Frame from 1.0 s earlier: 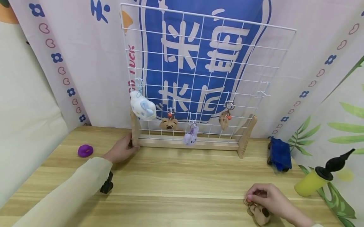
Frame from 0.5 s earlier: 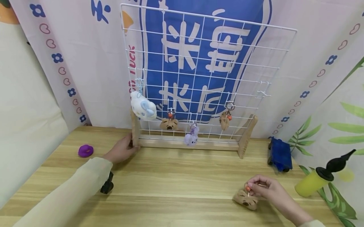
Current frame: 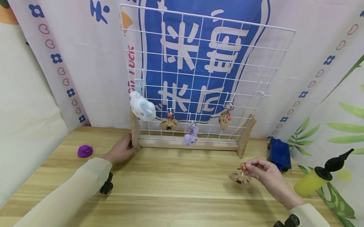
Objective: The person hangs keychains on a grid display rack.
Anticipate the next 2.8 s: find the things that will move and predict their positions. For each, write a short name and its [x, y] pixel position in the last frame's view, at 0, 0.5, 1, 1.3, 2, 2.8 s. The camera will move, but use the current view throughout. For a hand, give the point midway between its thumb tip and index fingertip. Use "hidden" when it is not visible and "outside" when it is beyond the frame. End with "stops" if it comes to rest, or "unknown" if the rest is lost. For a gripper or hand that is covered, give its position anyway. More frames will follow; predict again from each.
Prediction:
brown plush dog keychain: [240, 177] [244, 158] [247, 139] [254, 122] [253, 114] [253, 115]
right hand: [239, 164] [246, 143] [255, 120] [264, 104] [262, 98] [267, 101]

